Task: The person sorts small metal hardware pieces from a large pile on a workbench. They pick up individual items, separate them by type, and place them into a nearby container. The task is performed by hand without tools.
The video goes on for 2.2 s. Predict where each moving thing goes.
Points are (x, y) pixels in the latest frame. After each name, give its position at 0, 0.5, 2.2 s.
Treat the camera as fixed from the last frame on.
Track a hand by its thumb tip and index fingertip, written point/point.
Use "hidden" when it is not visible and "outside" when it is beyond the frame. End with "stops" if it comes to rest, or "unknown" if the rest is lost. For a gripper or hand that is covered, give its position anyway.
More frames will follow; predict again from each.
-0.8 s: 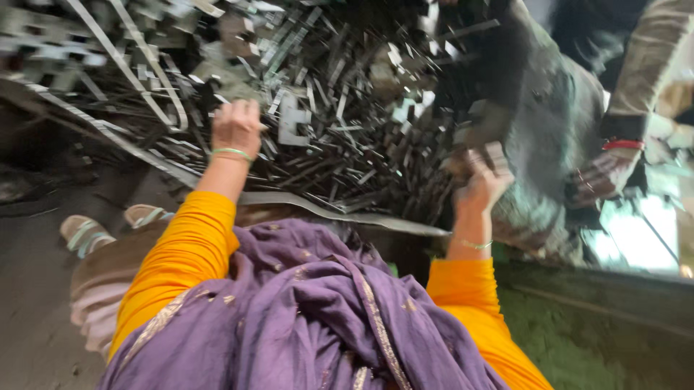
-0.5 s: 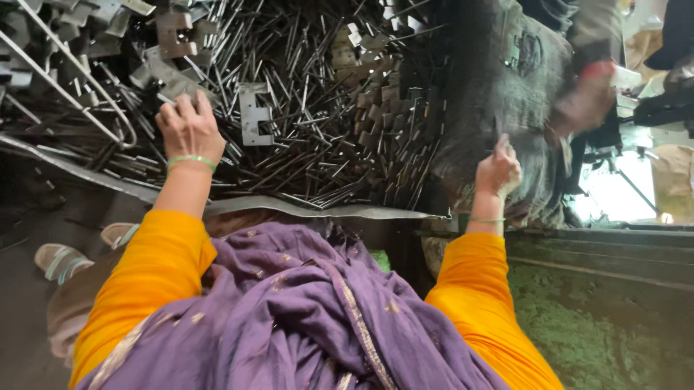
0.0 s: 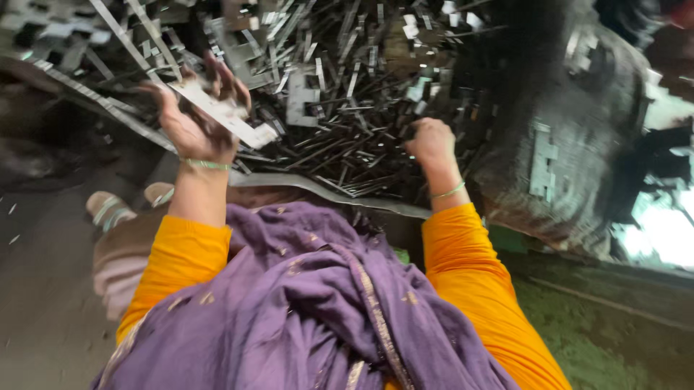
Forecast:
flat steel hinge leaf with holes: (222, 114) (285, 147) (230, 169)
dark steel hinge leaf: hidden (432, 121) (488, 121)
left hand: (193, 77)/(195, 65) (298, 144)/(297, 144) (212, 159)/(226, 151)
right hand: (405, 142)/(412, 124) (455, 122)/(452, 118) (493, 156)/(498, 140)

